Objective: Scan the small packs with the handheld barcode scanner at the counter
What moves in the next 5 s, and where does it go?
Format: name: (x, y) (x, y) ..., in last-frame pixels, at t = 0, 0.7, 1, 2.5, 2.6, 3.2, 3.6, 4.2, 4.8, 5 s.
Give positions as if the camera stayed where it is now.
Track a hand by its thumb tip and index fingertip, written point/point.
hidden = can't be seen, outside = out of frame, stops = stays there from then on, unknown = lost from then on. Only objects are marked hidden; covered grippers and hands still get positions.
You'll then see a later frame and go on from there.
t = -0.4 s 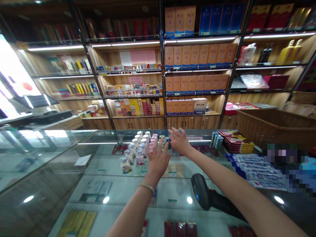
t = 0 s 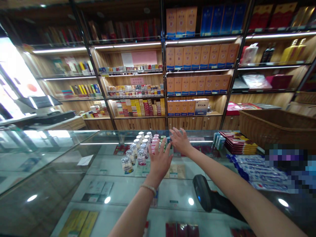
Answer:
left hand: (172, 155)/(171, 144) (174, 154)/(172, 142) (174, 153)/(173, 141) (220, 142)/(215, 127) (221, 141)/(217, 127) (220, 141)/(219, 129) (219, 144)/(221, 133) (222, 142)/(221, 137) (222, 142)/(222, 139) (223, 143)/(223, 140)
right hand: (171, 141)/(170, 138) (174, 149)/(171, 136) (179, 149)/(178, 136) (230, 144)/(231, 129) (230, 143)/(231, 129) (226, 142)/(226, 129) (225, 144)/(224, 132) (227, 143)/(224, 137) (229, 142)/(226, 138) (228, 143)/(225, 140)

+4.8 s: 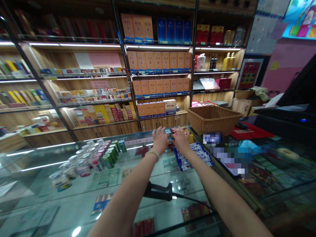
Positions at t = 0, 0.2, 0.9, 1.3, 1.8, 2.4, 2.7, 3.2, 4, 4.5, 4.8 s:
small teal pack: (169, 138) (169, 139) (158, 152) (148, 157) (148, 158) (147, 153) stops
left hand: (168, 141)/(169, 138) (168, 142)/(169, 139) (154, 151)/(154, 148) (143, 157)/(143, 154) (145, 157)/(144, 155) (144, 161)/(144, 157) (139, 157)/(139, 154) (137, 159)/(138, 155) stops
right hand: (174, 140)/(172, 137) (173, 141)/(171, 139) (159, 149)/(158, 148) (149, 155)/(148, 153) (149, 155)/(148, 154) (150, 151)/(149, 149) (153, 151)/(152, 147) (152, 154)/(150, 149) (146, 159)/(144, 147) (141, 206)/(144, 171) (147, 195)/(150, 184)

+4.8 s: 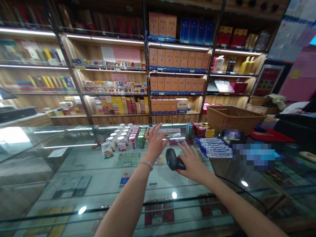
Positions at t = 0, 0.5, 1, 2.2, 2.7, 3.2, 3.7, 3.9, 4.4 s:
black handheld barcode scanner: (180, 163) (186, 158) (184, 160) (182, 163) (180, 168) stops
right hand: (177, 169)/(178, 161) (185, 164)/(184, 155) (183, 166)/(183, 156) (180, 168)/(181, 160) (177, 177)/(179, 160) (176, 140)/(175, 131) (176, 135)/(176, 132) (175, 136)/(175, 134) (174, 140)/(174, 139)

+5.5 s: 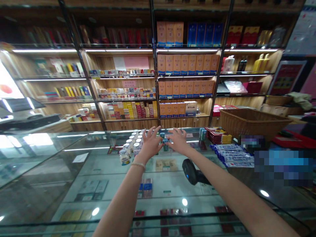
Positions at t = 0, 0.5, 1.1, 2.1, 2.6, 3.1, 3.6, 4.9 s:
small teal pack: (165, 144) (164, 137) stops
left hand: (162, 144)/(162, 143) (161, 139)/(162, 138) (160, 141)/(161, 139) (162, 143)/(162, 139) (163, 143)/(162, 137) (163, 143)/(161, 137) (164, 142)/(161, 134) (172, 136)/(171, 128)
right hand: (166, 142)/(167, 142) (166, 137)/(166, 136) (165, 140)/(165, 140) (165, 146)/(164, 137) (164, 145)/(163, 137) (164, 144)/(163, 136) (165, 144)/(164, 132) (188, 141)/(187, 129)

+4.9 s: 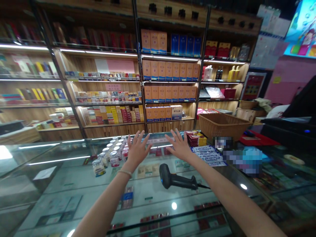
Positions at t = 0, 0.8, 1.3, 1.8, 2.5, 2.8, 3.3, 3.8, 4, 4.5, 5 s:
small teal pack: (182, 138) (182, 138) (182, 138) (182, 138) (182, 138) (182, 138) (183, 135) (178, 142) (174, 147) (167, 155) (166, 155)
left hand: (151, 143)/(150, 135) (174, 133)/(171, 124) (178, 133)/(176, 123) (181, 135)/(180, 126) (182, 140)/(183, 132) (181, 139)/(184, 135) (182, 138)/(183, 135) (177, 141)/(178, 141) (173, 145)/(173, 144) (164, 152)/(164, 151) (165, 153)/(164, 151)
right hand: (167, 147)/(165, 135) (184, 134)/(183, 124) (185, 133)/(184, 124) (185, 138)/(184, 128) (185, 140)/(184, 132) (186, 138)/(184, 133) (187, 137)/(185, 136) (181, 142)/(181, 140) (177, 145)/(177, 144) (169, 151)/(169, 150) (169, 152)/(168, 149)

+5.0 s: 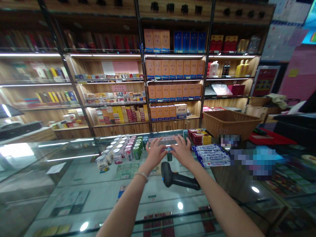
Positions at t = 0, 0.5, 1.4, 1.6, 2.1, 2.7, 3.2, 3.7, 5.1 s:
black handheld barcode scanner: (177, 178) (177, 178) (177, 178) (177, 178) (177, 178) (177, 178) (174, 175) (178, 166) (178, 166)
small teal pack: (169, 153) (170, 150) (169, 148) (169, 148) (169, 147) (166, 146) stops
left hand: (167, 151)/(166, 150) (166, 153)/(166, 152) (162, 153)/(163, 151) (162, 152)/(162, 149) (162, 152)/(162, 148) (158, 151)/(159, 148) (158, 151)/(158, 147) stops
right hand: (172, 150)/(170, 148) (174, 146)/(172, 146) (176, 149)/(173, 145) (177, 148)/(174, 145) (177, 147)/(175, 144) (170, 192)/(172, 164) (173, 182)/(173, 172) (178, 172)/(176, 162) (178, 171)/(178, 164)

